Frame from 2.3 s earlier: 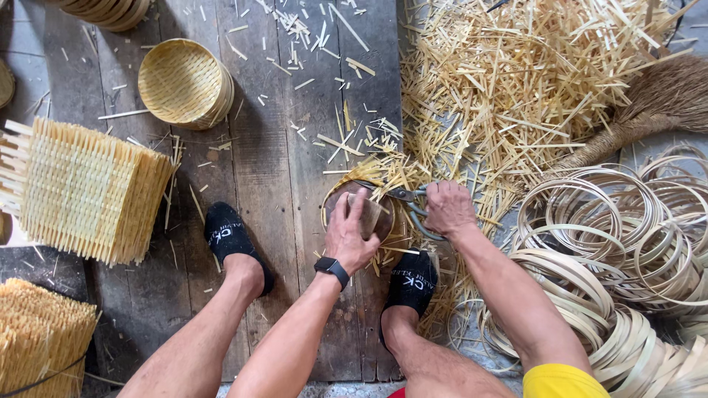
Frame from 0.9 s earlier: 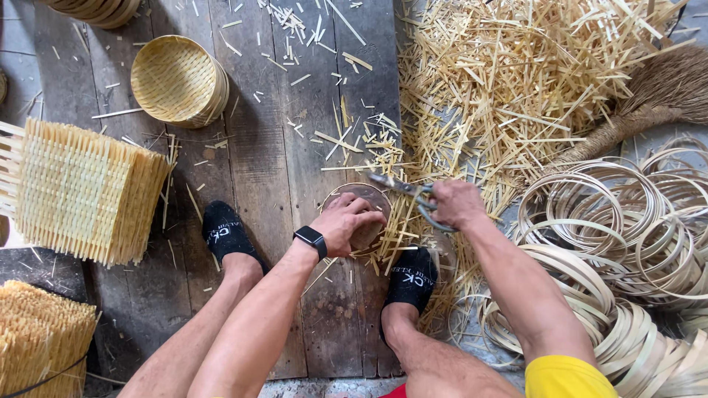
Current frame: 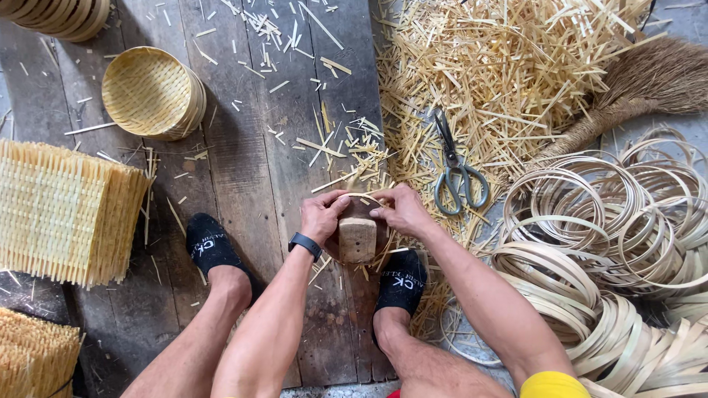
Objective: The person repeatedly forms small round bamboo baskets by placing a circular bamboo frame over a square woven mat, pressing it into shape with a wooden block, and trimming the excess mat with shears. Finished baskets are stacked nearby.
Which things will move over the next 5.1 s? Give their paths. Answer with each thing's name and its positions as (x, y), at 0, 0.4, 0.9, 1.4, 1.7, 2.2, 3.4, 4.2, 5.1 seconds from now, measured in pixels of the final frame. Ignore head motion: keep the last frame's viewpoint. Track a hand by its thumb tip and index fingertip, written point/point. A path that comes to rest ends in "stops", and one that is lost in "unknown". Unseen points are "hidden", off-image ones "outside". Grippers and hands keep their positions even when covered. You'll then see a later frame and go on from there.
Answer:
round wooden press block with handle: (357, 234) (362, 230) (359, 227) (354, 217) (355, 217) (367, 220) hidden hidden (382, 236)
small round bamboo basket: (357, 226) (362, 225) (358, 226) (354, 218) (355, 217) (350, 216) (392, 202) (384, 194) (316, 209)
left hand: (347, 199)/(345, 192) (352, 193)/(349, 186) (328, 222)/(322, 216) (341, 243)/(345, 241) (347, 242)/(348, 238) (353, 246)/(334, 207) (245, 313)/(260, 318) (377, 231)/(363, 193) (286, 184)/(284, 182)
right hand: (372, 214)/(374, 197) (385, 209)/(386, 200) (386, 219)/(394, 216) (378, 230)/(378, 235) (377, 231)/(378, 238) (370, 228)/(383, 199) (399, 235)/(399, 209) (379, 236)/(385, 206) (411, 242)/(398, 222)

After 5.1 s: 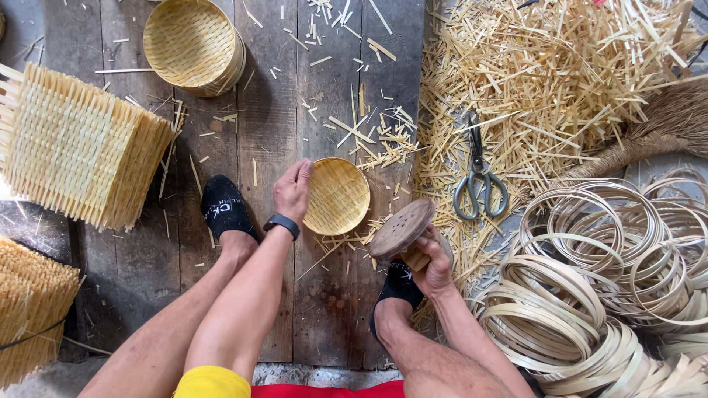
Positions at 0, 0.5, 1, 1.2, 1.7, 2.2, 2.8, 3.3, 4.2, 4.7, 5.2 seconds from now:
round wooden press block with handle: (403, 232) (392, 234) (397, 231) (398, 233) (392, 230) (360, 189) (356, 189) (357, 214) hidden hidden hidden
small round bamboo basket: (334, 196) (318, 180) (214, 45) (183, 30) (189, 41) stops
square woven bamboo mat: hidden hidden hidden hidden hidden (61, 140) (65, 130) (303, 140) (358, 204) (366, 205) (366, 205)
bundle of bamboo rings: (544, 310) (544, 310) (544, 310) (544, 310) (544, 310) (544, 310) (544, 310) (544, 310) (544, 310) (560, 336) (617, 324)
left hand: (308, 165)/(305, 163) (359, 197)/(350, 174) (231, 101)/(240, 86) (204, 83)/(212, 67) (219, 88)/(212, 61) (328, 177)/(327, 166) (93, 147)/(82, 134) (304, 208)/(319, 191) (314, 207)/(307, 197) (288, 197)/(248, 178) (268, 187)/(228, 172)
right hand: (426, 243)/(413, 222) (416, 242)/(409, 215) (424, 238)/(413, 221) (428, 239)/(413, 225) (420, 235)/(410, 220) (396, 193)/(388, 189) (388, 209)/(383, 212) (434, 191)/(410, 189) (401, 213)/(419, 196) (551, 342)/(593, 291) (659, 313)/(667, 297)

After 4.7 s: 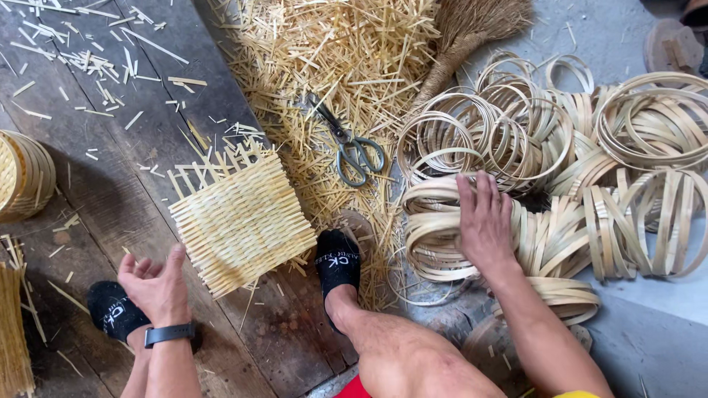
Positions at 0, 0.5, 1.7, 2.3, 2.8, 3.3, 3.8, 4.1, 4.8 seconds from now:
circular bamboo frame: hidden hidden (338, 190) (328, 167) (294, 127) (319, 251) (298, 265) (201, 186) (250, 231)
bundle of bamboo rings: (448, 227) (477, 190) (536, 135) stops
left hand: (179, 250)/(130, 255) (154, 252)/(104, 261) (161, 254)/(111, 263) (164, 271)/(118, 272) (294, 200)/(279, 176) (260, 215)/(282, 195) (176, 184)/(230, 228) (124, 197)/(160, 195) (193, 201)/(195, 220)
right hand: (463, 234)/(464, 177) (514, 166)/(512, 150) (435, 170)/(442, 142) (328, 153)/(329, 130) (324, 159)/(330, 155) (284, 215)/(278, 195) (234, 225)/(231, 219) (252, 127)/(241, 146) (266, 161)/(284, 185)

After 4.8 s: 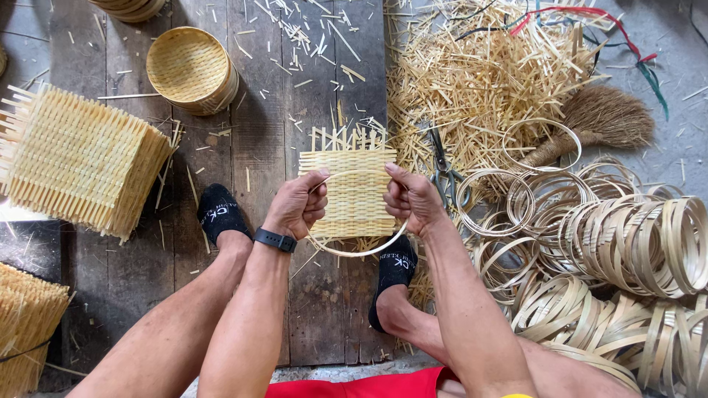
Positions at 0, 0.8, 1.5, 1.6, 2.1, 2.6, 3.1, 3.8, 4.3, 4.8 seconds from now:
round wooden press block with handle: hidden hidden hidden hidden hidden hidden hidden hidden (341, 177) (344, 203)
square woven bamboo mat: (348, 192) (348, 192) (348, 192) (348, 192) (348, 192) (358, 176) (348, 191) (347, 190) (361, 187) (352, 196)
circular bamboo frame: (354, 213) (344, 199) (343, 199) (343, 199) (342, 202) (355, 202) (349, 207) (343, 204) hidden hidden
left hand: (323, 170)/(318, 185) (310, 194)/(305, 189) (309, 191)/(303, 186) (309, 191)/(304, 186) (311, 194)/(306, 189) (343, 171)/(345, 166) (341, 174)/(340, 172) (338, 164)/(331, 175) (341, 219)/(344, 208) (358, 216)/(329, 179)
right hand: (390, 166)/(393, 191) (374, 188)/(378, 180) (372, 189)/(377, 180) (372, 187)/(378, 178) (371, 193)/(377, 184) (331, 223)/(339, 180) (344, 178)/(344, 164) (349, 157)/(351, 159) (440, 209)/(445, 214) (427, 204)/(451, 190)

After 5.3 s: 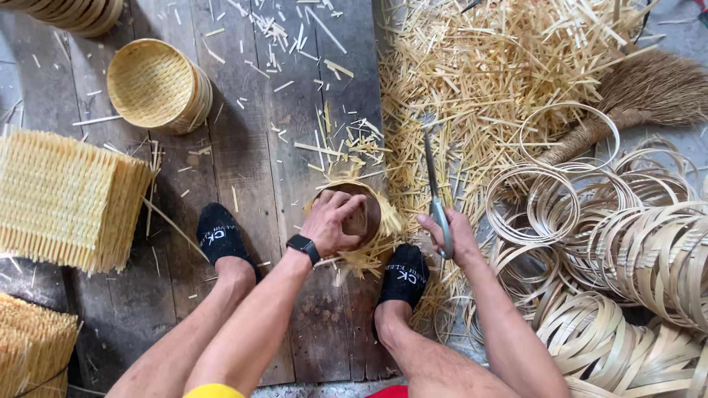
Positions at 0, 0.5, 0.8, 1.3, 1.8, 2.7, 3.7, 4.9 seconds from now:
metal shears: (436, 201) (409, 221) (409, 220) (403, 207) (403, 204) (411, 207) (400, 200) (397, 198)
left hand: (355, 238)/(361, 195) (358, 231)/(337, 186) (372, 225)/(335, 188) (371, 236)/(356, 190) (357, 240)/(357, 190) (357, 241)/(350, 195) (363, 239)/(345, 191) (362, 239)/(351, 189)
right hand: (416, 223)/(430, 227) (398, 241)/(411, 250) (411, 238)/(436, 225) (422, 214)/(438, 210) (433, 211)/(435, 207) (429, 213)/(439, 210) (424, 214)/(431, 201) (418, 211)/(431, 199)

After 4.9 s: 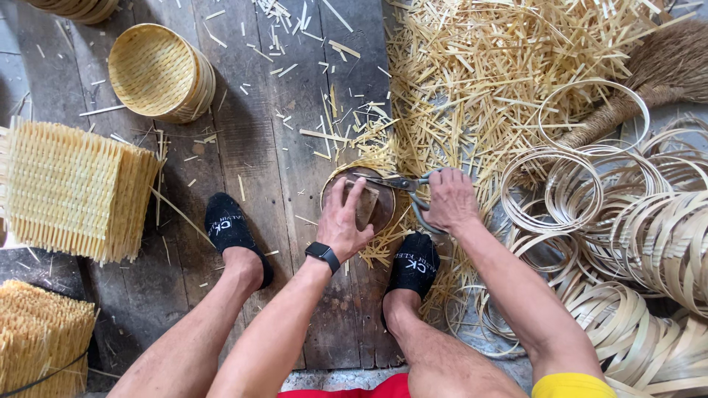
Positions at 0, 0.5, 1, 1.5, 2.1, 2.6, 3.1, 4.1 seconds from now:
metal shears: (407, 185) (399, 176) (401, 179) (424, 182) (433, 174) (457, 166) stops
round wooden press block with handle: (363, 201) (342, 196) (342, 196) (342, 196) (351, 195) (353, 197) stops
square woven bamboo mat: (360, 200) (342, 196) (342, 196) (342, 196) (348, 195) (353, 197) stops
left hand: (371, 227)/(360, 176) (411, 259)/(429, 251) (406, 278)/(421, 264) (388, 236)/(399, 212) (373, 213)/(344, 177) (371, 220)/(366, 201) (371, 214)/(364, 189) (369, 215)/(364, 193)
right hand: (430, 198)/(443, 185) (423, 188)/(432, 175) (424, 191)/(437, 178) (435, 200)/(450, 194) (437, 193)/(452, 184) (367, 249)/(377, 225) (341, 268)/(349, 250) (342, 271)/(352, 247)

